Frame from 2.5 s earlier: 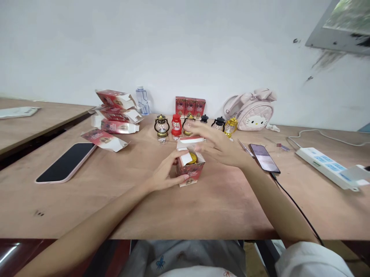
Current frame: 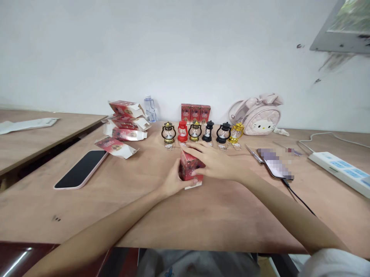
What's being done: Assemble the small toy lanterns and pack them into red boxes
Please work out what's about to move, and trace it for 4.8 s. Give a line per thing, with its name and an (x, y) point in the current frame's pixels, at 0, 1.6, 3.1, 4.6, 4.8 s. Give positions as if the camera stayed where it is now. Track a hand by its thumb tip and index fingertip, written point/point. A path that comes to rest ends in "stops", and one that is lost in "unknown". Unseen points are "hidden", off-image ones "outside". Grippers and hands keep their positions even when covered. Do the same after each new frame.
red lantern box: (192, 168) (177, 111) stops
gold toy lantern: (236, 133) (236, 133) (182, 161) (186, 160) (187, 162)
left hand: (198, 180)/(189, 155) (178, 117)/(172, 115) (197, 165)/(192, 158) (192, 164)/(192, 154) (193, 165)/(193, 154)
right hand: (191, 172)/(180, 147) (240, 134)/(250, 122) (232, 146)/(230, 141) (203, 165)/(200, 165) (203, 165)/(202, 166)

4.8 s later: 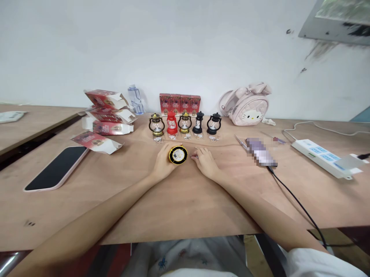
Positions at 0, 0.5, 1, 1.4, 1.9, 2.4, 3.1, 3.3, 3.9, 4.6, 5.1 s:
gold toy lantern: (177, 155) (174, 152) (176, 153) (176, 153) (177, 154) (182, 161) (184, 165) (183, 164) (181, 162) stops
left hand: (182, 157)/(182, 146) (182, 156)/(178, 146) (182, 158)/(179, 147) (182, 158)/(180, 147) (183, 158)/(181, 148) (185, 163)/(187, 154) (185, 168)/(191, 159) (185, 166)/(190, 157) (184, 164)/(188, 154) stops
right hand: (193, 157)/(192, 158) (197, 156)/(193, 153) (198, 159)/(192, 157) (198, 159)/(193, 158) (197, 158)/(195, 159) (195, 163)/(191, 165) (188, 168)/(186, 170) (191, 166)/(188, 166) (203, 162)/(198, 157) (206, 159)/(201, 157) (204, 160)/(198, 159)

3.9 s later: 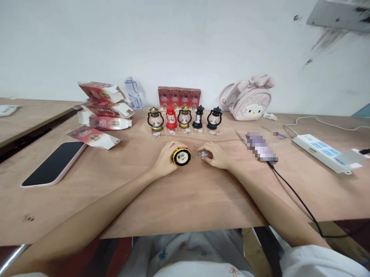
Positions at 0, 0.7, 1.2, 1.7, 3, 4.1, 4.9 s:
gold toy lantern: (180, 157) (181, 157) (181, 157) (180, 157) (182, 157) (183, 160) (179, 148)
left hand: (183, 159)/(187, 149) (183, 159)/(187, 150) (182, 159)/(187, 150) (182, 159)/(187, 150) (183, 160)/(188, 150) (184, 162)/(189, 153) (183, 155)/(177, 138)
right hand: (203, 157)/(198, 152) (206, 154)/(201, 152) (203, 156)/(198, 154) (200, 151)/(200, 153) (203, 152)/(201, 153) (190, 160)/(188, 162) (212, 146)/(207, 146)

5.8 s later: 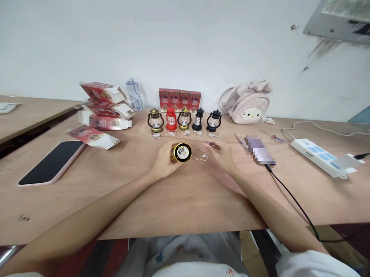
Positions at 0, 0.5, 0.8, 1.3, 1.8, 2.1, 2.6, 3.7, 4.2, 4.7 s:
gold toy lantern: (181, 152) (184, 157) (184, 157) (184, 157) (184, 157) (186, 158) stops
small white battery cover: (204, 157) hidden hidden hidden (188, 163) (189, 161) stops
left hand: (184, 159)/(181, 145) (186, 163)/(186, 149) (186, 164)/(185, 149) (185, 163)/(185, 149) (185, 164)/(186, 150) (188, 165)/(186, 150) (188, 166)/(186, 151) stops
right hand: (206, 145)/(202, 143) (195, 162)/(190, 165) (193, 164)/(190, 165) (192, 163)/(194, 166) (189, 167)/(195, 169) (189, 166)/(195, 171) (189, 163)/(197, 171) (189, 163)/(196, 170) (188, 161)/(186, 151) (188, 160)/(186, 155)

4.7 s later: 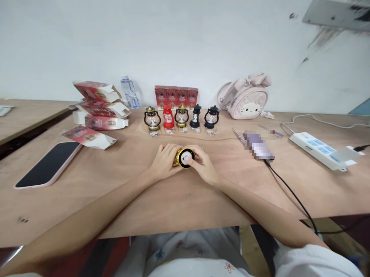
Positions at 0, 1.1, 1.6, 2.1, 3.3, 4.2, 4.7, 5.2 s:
left hand: (186, 164)/(183, 151) (185, 162)/(183, 149) (177, 157)/(183, 147) (173, 159)/(180, 143) stops
right hand: (184, 158)/(183, 152) (186, 163)/(185, 154) (186, 167)/(181, 161) (200, 152)/(196, 145) (204, 152)/(199, 151) (198, 148)/(197, 149) (196, 151)/(196, 151) (196, 153)/(196, 154)

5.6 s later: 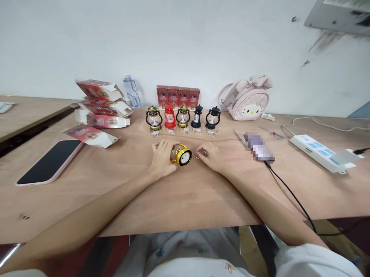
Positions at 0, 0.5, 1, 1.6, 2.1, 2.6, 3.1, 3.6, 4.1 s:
gold toy lantern: (180, 155) (181, 155) (181, 155) (181, 155) (181, 155) (182, 155) (181, 155) (182, 157) (160, 134)
small white battery cover: (185, 158) (185, 158) hidden hidden hidden hidden hidden hidden (156, 132)
left hand: (176, 159)/(180, 146) (175, 159)/(180, 145) (176, 159)/(181, 145) (176, 159)/(181, 146) (177, 159)/(182, 146) (178, 159)/(182, 146) (178, 159)/(182, 146) (178, 161)/(184, 147) (171, 139)/(165, 132)
right hand: (198, 152)/(197, 154) (202, 151)/(198, 152) (197, 159)/(189, 161) (196, 158)/(189, 160) (196, 158)/(189, 159) (195, 157)/(190, 158) (193, 156)/(191, 158) (191, 157)/(195, 161) (200, 152)/(198, 151)

